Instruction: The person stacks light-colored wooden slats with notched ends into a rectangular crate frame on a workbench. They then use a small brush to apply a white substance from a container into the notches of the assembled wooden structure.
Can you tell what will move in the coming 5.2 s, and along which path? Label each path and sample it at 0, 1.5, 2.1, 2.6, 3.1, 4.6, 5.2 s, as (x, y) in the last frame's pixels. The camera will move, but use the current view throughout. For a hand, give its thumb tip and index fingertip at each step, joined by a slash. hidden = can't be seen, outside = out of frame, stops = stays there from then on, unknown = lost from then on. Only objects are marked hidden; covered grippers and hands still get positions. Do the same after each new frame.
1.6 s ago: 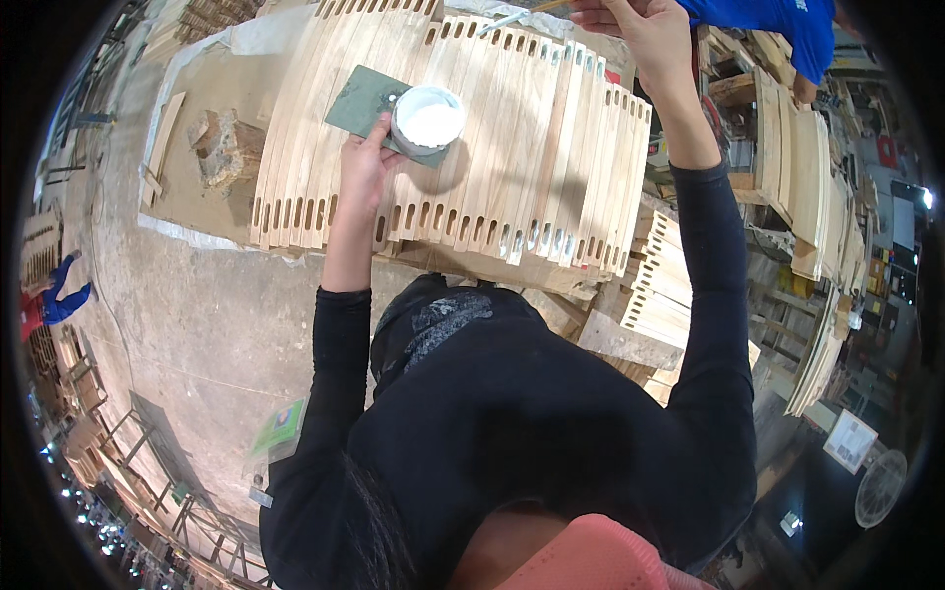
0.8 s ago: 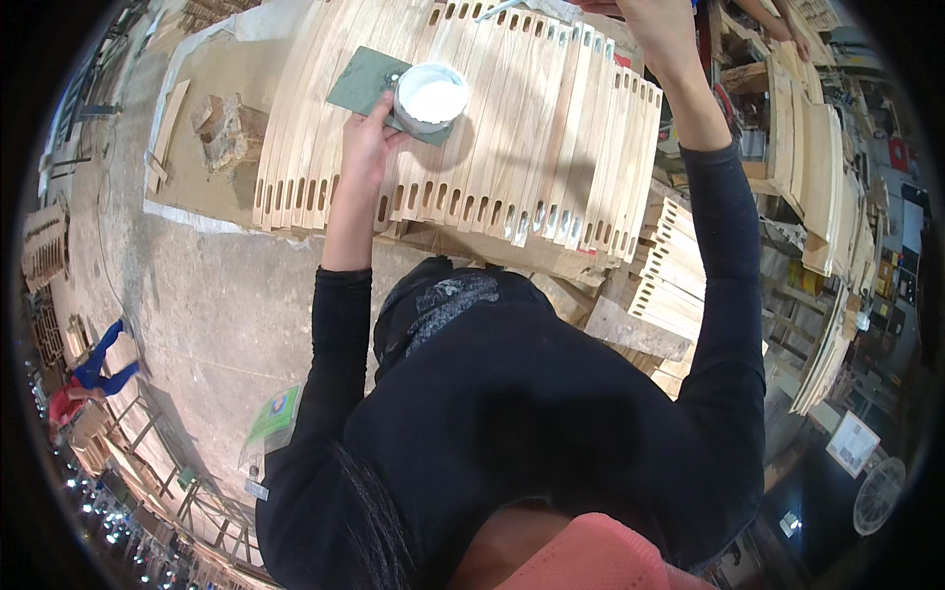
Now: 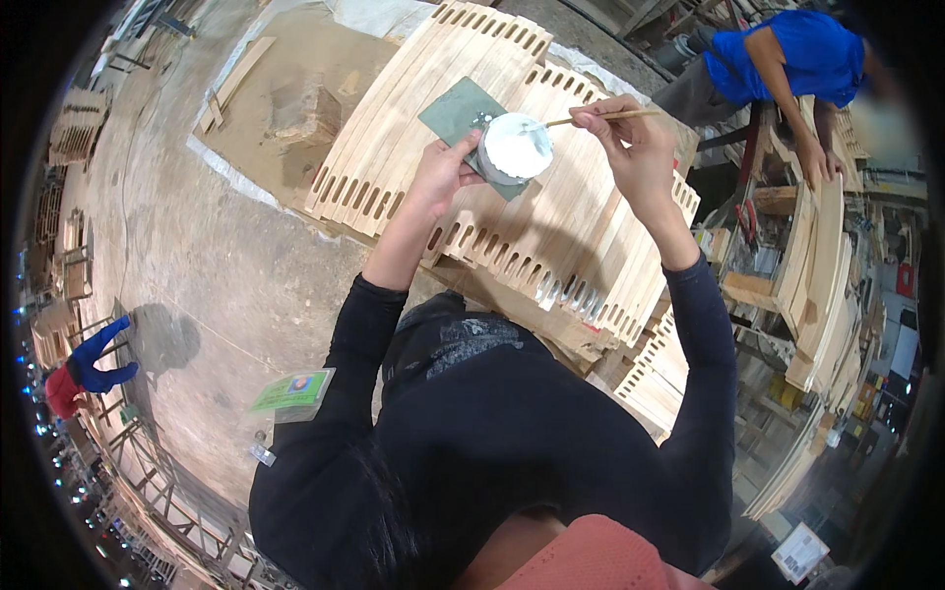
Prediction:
white glue cup on green base: (512, 149) (432, 124) stops
thin wooden glue brush: (594, 118) (494, 121) (503, 117) stops
bundle of glued notched slats: (610, 236) (610, 236) (610, 236) (631, 240) (624, 233) (832, 315) (831, 306)
left hand: (476, 131)/(483, 134) (384, 131)/(391, 140) (493, 191)/(493, 192) (572, 255)/(573, 219) (567, 251)/(573, 219) (535, 224)/(545, 191) (542, 229)/(552, 195)
right hand: (583, 115)/(586, 112) (527, 113)/(511, 127) (644, 196)/(671, 191) (592, 185)/(664, 178) (598, 186)/(664, 177) (821, 288)/(843, 292) (826, 295)/(834, 284)

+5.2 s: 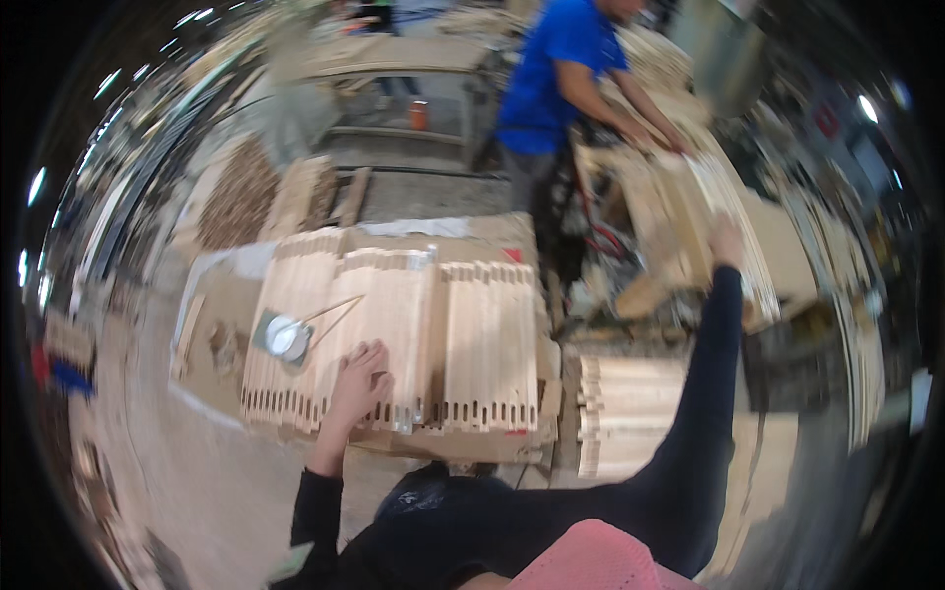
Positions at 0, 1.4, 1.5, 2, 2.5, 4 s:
bundle of glued notched slats: (415, 339) (434, 341) (443, 340) (583, 273) (699, 241) (699, 240)
left hand: (388, 378)/(384, 349) (431, 377)/(419, 350) (425, 370)/(417, 348) (365, 367)/(347, 335) unknown
right hand: (714, 226)/(715, 210) (409, 329)/(444, 310) (416, 329)/(448, 317) (581, 255)/(594, 261) (687, 226)/(695, 208) (618, 451)/(644, 437)

